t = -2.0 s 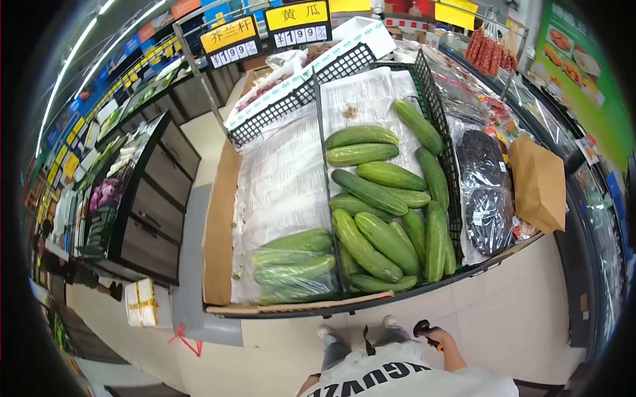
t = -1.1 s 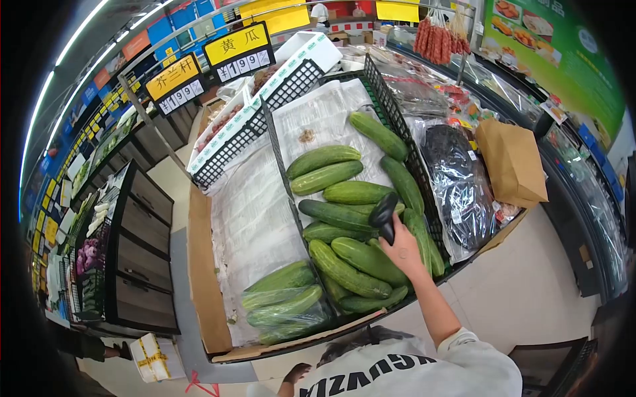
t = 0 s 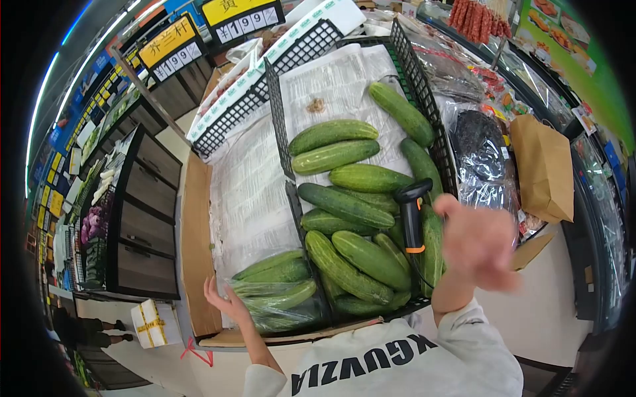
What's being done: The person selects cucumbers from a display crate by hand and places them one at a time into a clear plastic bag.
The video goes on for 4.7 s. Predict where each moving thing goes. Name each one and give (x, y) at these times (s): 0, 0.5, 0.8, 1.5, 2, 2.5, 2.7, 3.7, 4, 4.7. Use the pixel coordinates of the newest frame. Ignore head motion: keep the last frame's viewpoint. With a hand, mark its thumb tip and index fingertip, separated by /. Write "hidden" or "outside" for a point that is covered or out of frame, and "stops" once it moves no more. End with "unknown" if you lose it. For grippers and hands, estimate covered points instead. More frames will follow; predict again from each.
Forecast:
slender green cucumber: (268, 265) (268, 265) (268, 265) (268, 265) (268, 265) hidden hidden (259, 277) (274, 257) (365, 107)
left hand: (224, 286)/(212, 280) (257, 273)/(251, 264) (256, 271)/(243, 260) (264, 274)/(243, 259) (264, 272)/(253, 259) (264, 271)/(263, 268) (262, 271)/(262, 267) (274, 293)/(270, 298) (272, 288)/(270, 291) (271, 288)/(270, 290)
right hand: (514, 284)/(480, 261) (549, 361)/(537, 341) (549, 369)/(541, 360) (553, 381)/(530, 377) (547, 305)/(501, 334) (264, 255)/(264, 251) (275, 266)/(276, 260) (284, 280)/(283, 263) (312, 249)/(303, 228) (380, 134)/(396, 115)

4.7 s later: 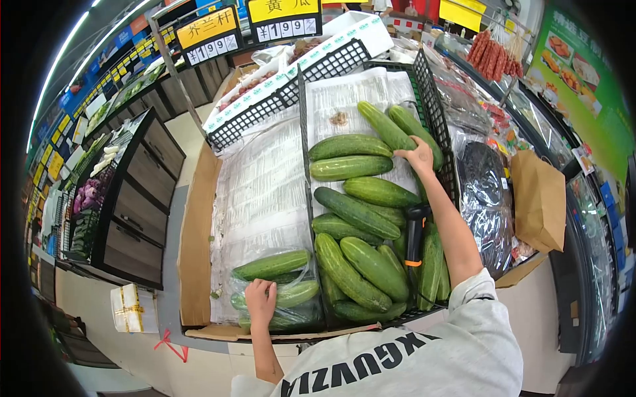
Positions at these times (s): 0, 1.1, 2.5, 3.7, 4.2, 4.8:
clear plastic bag: (280, 288) (273, 292) (270, 290) (269, 302) (273, 297) (266, 301)
long green cucumber: (271, 265) (269, 266) (279, 243) (355, 188) stops
pale-tipped green cucumber: (284, 295) (284, 295) (284, 295) (284, 295) (277, 292) (269, 289)
left hand: (273, 285)/(272, 287) (235, 277)/(223, 271) (211, 269)/(222, 262) (221, 284)/(230, 283) (221, 283)/(233, 286) (214, 280)/(224, 282)
right hand: (397, 152)/(412, 137) (265, 279)/(261, 274) (307, 249)/(299, 232) (265, 290)/(267, 288) (268, 310)/(261, 294) (263, 302)/(263, 285)

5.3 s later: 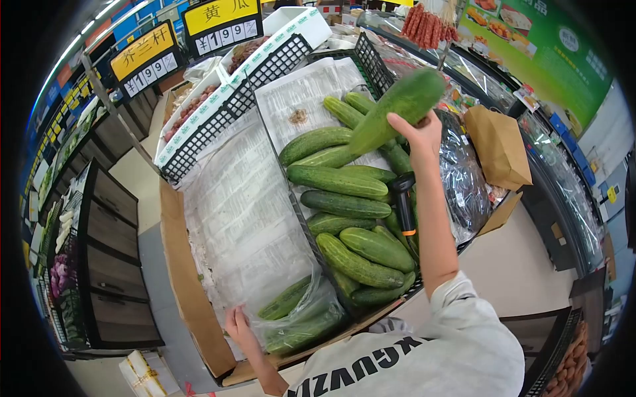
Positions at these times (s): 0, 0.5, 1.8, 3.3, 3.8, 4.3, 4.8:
clear plastic bag: (293, 314) (303, 310) (298, 323) (312, 315) (315, 313) (308, 315) (310, 312)
pale-tipped green cucumber: (397, 111) (361, 151) (368, 155) stops
tapered green cucumber: (285, 298) (285, 298) (288, 298) (329, 124) (337, 128) stops
left hand: (236, 308)/(244, 307) (272, 325)/(245, 314) (296, 333)/(272, 320) (295, 329)/(276, 322) (295, 329)/(277, 321) (304, 335)/(289, 327) (303, 341)/(284, 334)
right hand: (394, 115)/(402, 102) (358, 166)/(361, 143) (300, 293)/(284, 288) (348, 133)/(345, 115) (291, 309)/(288, 307) (284, 340)/(277, 342) (288, 346)/(279, 341)

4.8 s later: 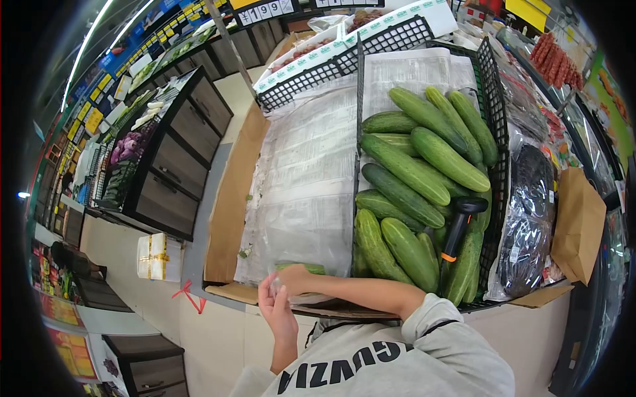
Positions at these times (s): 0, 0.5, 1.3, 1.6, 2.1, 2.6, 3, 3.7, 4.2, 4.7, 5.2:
clear plastic bag: (307, 270) (291, 262) (300, 248) (302, 249) (291, 274) (287, 285) (305, 275) (302, 275) (308, 265) stops
thick dark green cucumber: (300, 271) (310, 200) (467, 118) (468, 119) stops
large green cucumber: hidden hidden hidden hidden (238, 299) (238, 299) (300, 289) (380, 246) (430, 112) (401, 137) (407, 146)
left hand: (283, 289)/(273, 274) (249, 280)/(241, 265) (257, 270)/(253, 257) (263, 273)/(258, 259) (257, 293)/(244, 276) (266, 311)/(254, 288) (271, 292)/(276, 292) (247, 277)/(254, 273) (258, 267)/(265, 265) (262, 273)/(268, 272) (257, 271)/(265, 262)
right hand: (280, 292)/(276, 284) (326, 233)/(328, 177) (462, 113)/(472, 90) (462, 113)/(472, 92) (305, 265)/(297, 273) (279, 274)/(279, 269) (294, 278)/(291, 265) (345, 267)/(349, 215) (427, 135)/(436, 105) (386, 145)/(397, 124) (298, 274)/(294, 272)

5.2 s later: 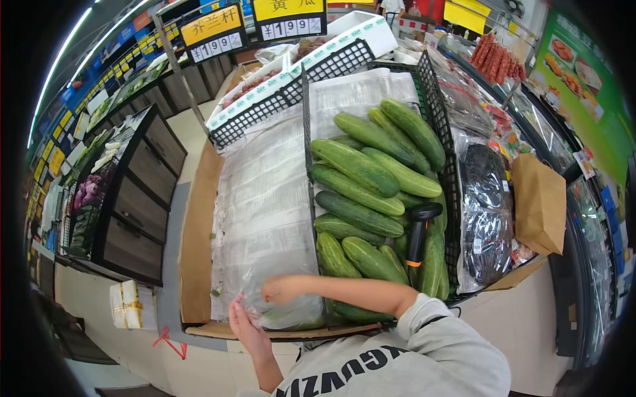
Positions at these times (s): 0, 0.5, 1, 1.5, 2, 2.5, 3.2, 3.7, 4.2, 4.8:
clear plastic bag: (280, 296) (275, 302) (279, 297) (273, 280) (276, 278) (270, 274) stops
plump light green cucumber: (295, 322) (287, 323) (275, 310) (266, 214) (437, 121) (389, 123) (394, 125) stops
left hand: (233, 305)/(239, 295) (227, 307)/(227, 293) (245, 295)/(244, 291) (241, 281)/(241, 282) (235, 274)/(234, 275) (228, 279)/(226, 283) (222, 276)/(219, 274) (379, 306)/(381, 283) (338, 271)/(344, 253) (376, 344)/(376, 309)
right hand: (272, 303)/(268, 302) (262, 322)/(261, 318) (261, 305)/(262, 300) (263, 233)/(270, 197) (432, 115)/(446, 91) (371, 118)/(376, 105) (415, 198)/(414, 189) (369, 284)/(344, 272) (374, 329)/(365, 325) (332, 316)/(311, 311)

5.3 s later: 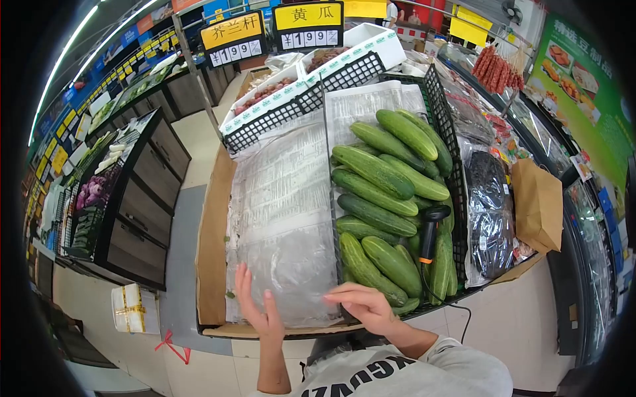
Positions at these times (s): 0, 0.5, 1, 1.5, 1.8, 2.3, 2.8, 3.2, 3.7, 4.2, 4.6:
clear plastic bag: (288, 279) (288, 279) (288, 279) (288, 279) (288, 279) (288, 279) (261, 269) (254, 258) (291, 275) (288, 271) (281, 282)
left hand: (265, 293)/(249, 271) (211, 313)/(203, 273) (275, 339)/(253, 297) (322, 333)/(287, 301) (256, 306)/(232, 283) (268, 287)/(252, 271) (193, 274)/(202, 273) (185, 260)/(195, 260) (249, 251)/(252, 247) (280, 301)/(253, 278) (271, 319)/(236, 306)
right hand: (343, 312)/(325, 304) (268, 351)/(249, 319) (311, 354)/(298, 303) (339, 332)/(320, 295) (333, 333)/(314, 319) (359, 257)/(363, 235) (386, 266)/(392, 242) (386, 274)/(396, 245) (388, 277)/(396, 245) stops

